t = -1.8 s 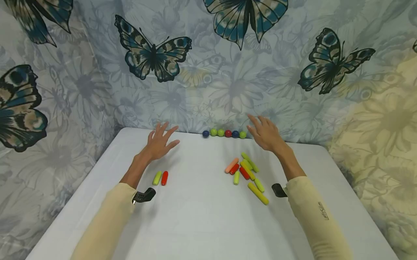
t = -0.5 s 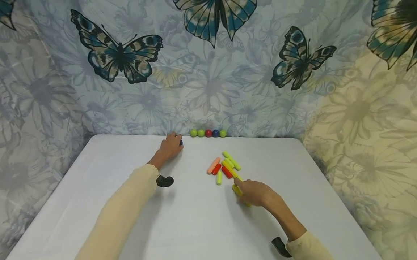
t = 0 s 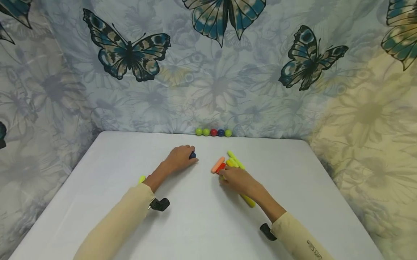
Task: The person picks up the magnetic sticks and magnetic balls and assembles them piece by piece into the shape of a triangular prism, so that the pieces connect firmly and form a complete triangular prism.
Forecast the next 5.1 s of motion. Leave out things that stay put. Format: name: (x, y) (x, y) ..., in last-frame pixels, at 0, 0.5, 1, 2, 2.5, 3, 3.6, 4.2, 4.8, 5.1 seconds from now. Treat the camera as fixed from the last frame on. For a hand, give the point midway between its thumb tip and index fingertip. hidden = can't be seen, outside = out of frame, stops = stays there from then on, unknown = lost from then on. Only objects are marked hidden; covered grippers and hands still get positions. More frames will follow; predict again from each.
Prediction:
blue magnetic ball: (192, 155) (191, 192) (191, 204) stops
short lime magnetic stick: (222, 179) (213, 194) (203, 203) stops
green magnetic ball: (228, 133) (228, 133) (228, 133) (228, 133) (228, 133) (228, 133) (227, 134) (228, 135) (217, 200) (216, 202)
left hand: (200, 156) (202, 194) (203, 208) (205, 206) stops
right hand: (226, 182) (218, 197) (206, 206) (211, 206) (218, 162) (232, 133) (234, 135) (232, 137) (219, 203) (216, 207)

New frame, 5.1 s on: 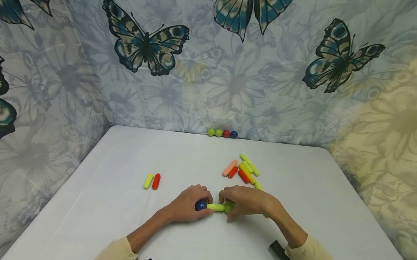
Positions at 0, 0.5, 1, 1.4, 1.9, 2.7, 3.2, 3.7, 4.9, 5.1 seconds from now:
short lime magnetic stick: (259, 186) (259, 186) (270, 195) (268, 191) (237, 188) (230, 194) stops
blue magnetic ball: (234, 134) (234, 134) (234, 134) (234, 134) (234, 134) (234, 134) (234, 134) (237, 136) (230, 180) (229, 180)
right hand: (229, 214) (260, 193) (270, 195) (270, 191) (240, 186) (233, 191) (246, 146) (241, 138) (231, 183) (229, 183)

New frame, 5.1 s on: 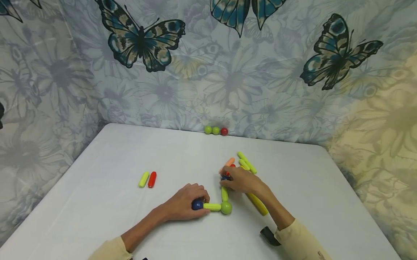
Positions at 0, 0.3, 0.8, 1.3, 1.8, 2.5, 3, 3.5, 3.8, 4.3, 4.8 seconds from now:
blue magnetic ball: (226, 178) (224, 181) (226, 180) (226, 180) (226, 180) (226, 180) (226, 180) (212, 182) (213, 182) (211, 185) (213, 182)
short red magnetic stick: (152, 180) (152, 180) (152, 180) (152, 180) (152, 180) (176, 180) (198, 188) (207, 192) (207, 192) (205, 197) (208, 193)
left hand: (214, 210) (214, 210) (214, 209) (214, 208) (213, 201) (184, 184) (207, 189) (212, 195) (212, 194) (211, 205) (211, 205)
right hand: (226, 182) (224, 187) (226, 184) (231, 204) (231, 213) (231, 212) (231, 209) (226, 208) (225, 208) (226, 204) (250, 173)

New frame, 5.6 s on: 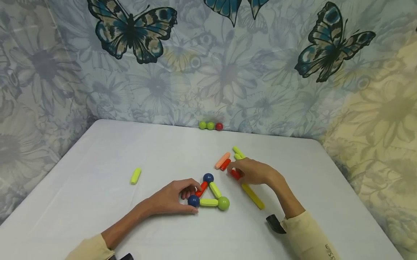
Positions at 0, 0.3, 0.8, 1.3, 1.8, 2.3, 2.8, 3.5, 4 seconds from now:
short red magnetic stick: (235, 174) (218, 173) (195, 192) stops
red magnetic ball: (219, 126) (219, 126) (219, 126) (219, 126) (219, 126) (219, 131) (222, 131) (197, 178) (196, 181)
right hand: (238, 178) (222, 177) (200, 194) (199, 192) (229, 121) (223, 128) (226, 133) (200, 182) (211, 173)

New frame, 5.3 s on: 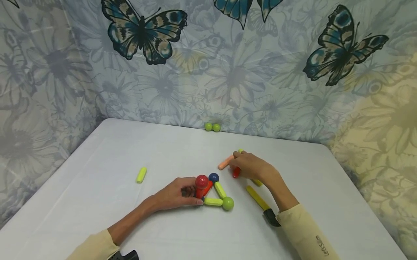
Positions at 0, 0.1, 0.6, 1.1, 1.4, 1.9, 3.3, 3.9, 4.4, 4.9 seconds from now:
short red magnetic stick: (237, 173) (237, 172) (232, 189) (231, 197) stops
green magnetic ball: (216, 127) (216, 127) (216, 127) (216, 127) (216, 127) (216, 127) (234, 189) stops
right hand: (243, 176) (242, 176) (238, 192) (235, 203) (234, 192) (222, 123) (236, 197) (250, 170) (258, 155) (258, 163)

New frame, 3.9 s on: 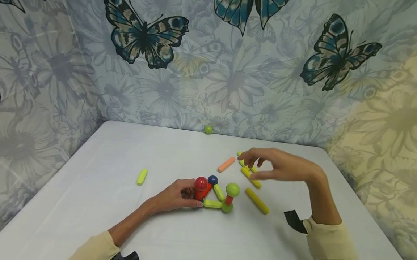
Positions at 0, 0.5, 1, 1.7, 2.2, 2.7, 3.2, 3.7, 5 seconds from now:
short lime magnetic stick: (253, 168) (253, 168) (252, 165) (260, 162) (227, 170) (215, 186) (217, 184) stops
long yellow magnetic stick: (251, 178) (251, 178) (251, 178) (251, 178) (251, 178) (251, 178) (251, 178) (251, 178) (259, 161)
right hand: (249, 171) (257, 157) (257, 165) (263, 162) (230, 173) (222, 187) (224, 179) (257, 163) (263, 170)

